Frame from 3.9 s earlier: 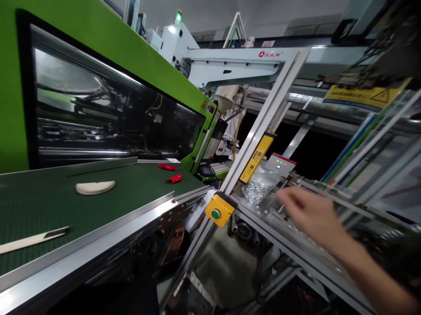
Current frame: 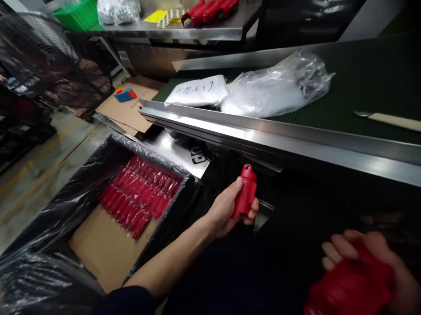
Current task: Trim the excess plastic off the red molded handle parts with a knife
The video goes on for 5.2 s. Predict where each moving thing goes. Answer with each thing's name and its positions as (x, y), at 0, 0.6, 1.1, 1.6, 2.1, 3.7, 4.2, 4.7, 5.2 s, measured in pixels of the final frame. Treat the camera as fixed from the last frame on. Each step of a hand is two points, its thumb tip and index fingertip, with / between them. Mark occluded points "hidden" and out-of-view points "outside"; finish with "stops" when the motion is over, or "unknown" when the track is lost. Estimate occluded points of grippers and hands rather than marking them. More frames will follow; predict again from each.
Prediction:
red molded handle shell: (245, 192) (259, 249) (250, 222) (254, 230) (266, 248) (240, 198) (246, 208) (251, 219) (258, 230)
red molded handle shell: (349, 284) outside (333, 279) (327, 249) (339, 227) outside (366, 78) (382, 84) (382, 84)
cream-handled trimming knife: (391, 121) (391, 121) (391, 121) (391, 121) (391, 121) (391, 121) (391, 121) (407, 104) (326, 197)
left hand: (242, 178)/(254, 197) (256, 269)/(282, 252) (259, 205)/(259, 198) (274, 200)/(277, 194) (289, 203)/(289, 197) (266, 178)/(251, 163) unknown
right hand: (358, 235)/(345, 244) (348, 261)/(330, 264) unknown

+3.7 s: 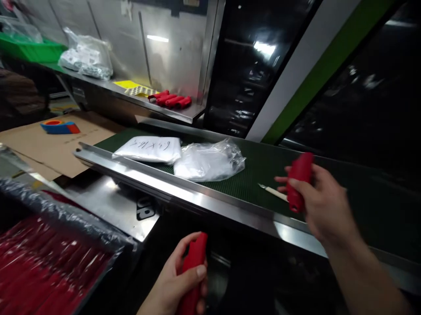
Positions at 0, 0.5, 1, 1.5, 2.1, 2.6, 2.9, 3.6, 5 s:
red molded handle shell: (193, 271) (197, 292) outside outside outside outside outside outside (205, 302)
red molded handle shell: (299, 181) (266, 168) (273, 176) stops
cream-handled trimming knife: (276, 193) (276, 193) (293, 192) (257, 304) (246, 305) (255, 312) (257, 310) (261, 311) hidden
right hand: (270, 180)/(274, 165) (268, 166)/(270, 164) (293, 196)/(280, 190) (262, 313)/(242, 281) outside/(239, 290) outside/(240, 291) (261, 313)/(241, 291) (259, 312)/(240, 286) unknown

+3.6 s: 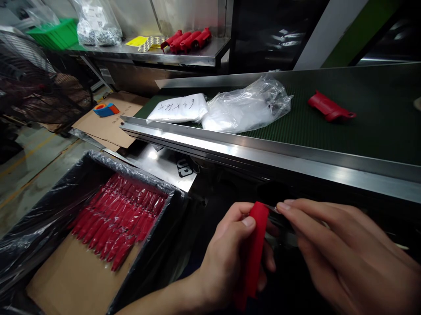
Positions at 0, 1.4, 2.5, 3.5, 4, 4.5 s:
red molded handle shell: (253, 253) (244, 216) (248, 255) (243, 268) (238, 281) (239, 283)
cream-handled trimming knife: (309, 219) hidden (334, 233) (337, 229) (326, 233) (330, 243)
left hand: (247, 213)/(264, 221) (267, 206)/(255, 191) (270, 235)/(272, 219) (254, 240)/(295, 244) (242, 236)/(294, 275) (241, 239)/(289, 273)

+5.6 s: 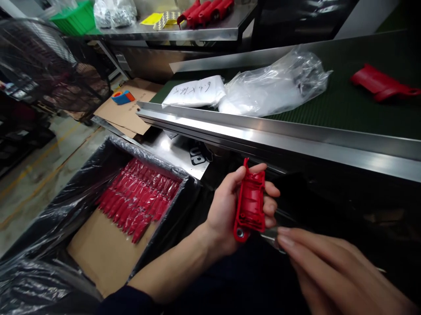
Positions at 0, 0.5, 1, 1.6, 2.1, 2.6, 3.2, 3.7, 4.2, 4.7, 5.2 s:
red molded handle shell: (251, 201) (250, 198) (245, 186) (343, 99) (347, 106) stops
red molded handle shell: (382, 84) (382, 84) (382, 84) outside (390, 153) (286, 218) (282, 239) (284, 239) (283, 241) (277, 231) (275, 213)
cream-handled trimming knife: (299, 244) hidden hidden outside hidden outside (335, 201) (331, 200) (343, 209) (343, 238) (329, 262)
left hand: (242, 170)/(270, 167) (238, 166)/(264, 159) (244, 151)/(265, 143) (387, 76)/(363, 77) (408, 83)/outside (287, 177)/(324, 176) (297, 205)/(300, 203) (298, 206)/(301, 206) (294, 204)/(303, 208) (281, 191)/(300, 195) (281, 175)/(296, 180)

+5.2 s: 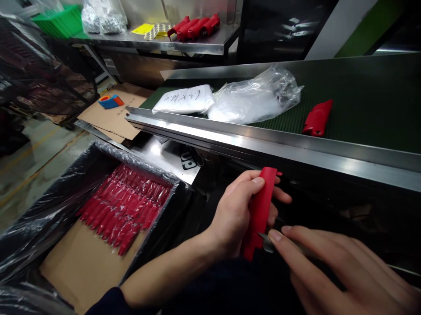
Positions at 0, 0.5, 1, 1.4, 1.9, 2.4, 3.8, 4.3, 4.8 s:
red molded handle shell: (259, 213) (256, 200) (263, 214) (272, 220) (280, 229) (279, 234) (277, 262) (258, 216) (254, 200)
cream-handled trimming knife: (306, 255) (316, 234) (326, 212) (349, 209) (371, 197) (363, 216) hidden (327, 237) (296, 245)
left hand: (263, 178)/(276, 182) (259, 164)/(269, 171) (304, 211)/(276, 194) (322, 224)/(287, 204) (329, 236)/(294, 214) (316, 225)/(303, 210) (284, 219)/(315, 243) (258, 180)/(282, 180) (249, 166)/(270, 163)

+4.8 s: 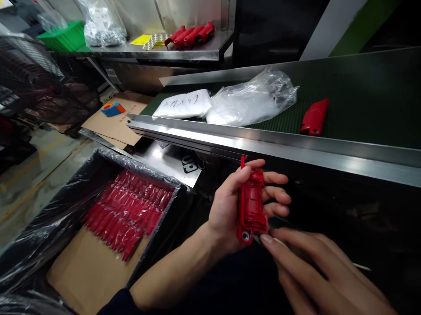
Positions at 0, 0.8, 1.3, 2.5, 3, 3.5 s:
red molded handle shell: (252, 203) (215, 195) hidden (250, 202) (257, 211) (264, 219)
cream-handled trimming knife: (296, 248) (393, 125) stops
small clear plastic sleeve: hidden hidden (255, 105) hidden (260, 194) (243, 191)
left hand: (245, 169)/(266, 165) (220, 187)/(220, 189) unknown
right hand: (285, 265)/(260, 244) (272, 107)/(268, 110) (250, 105)/(256, 113) (265, 202)/(259, 194) unknown

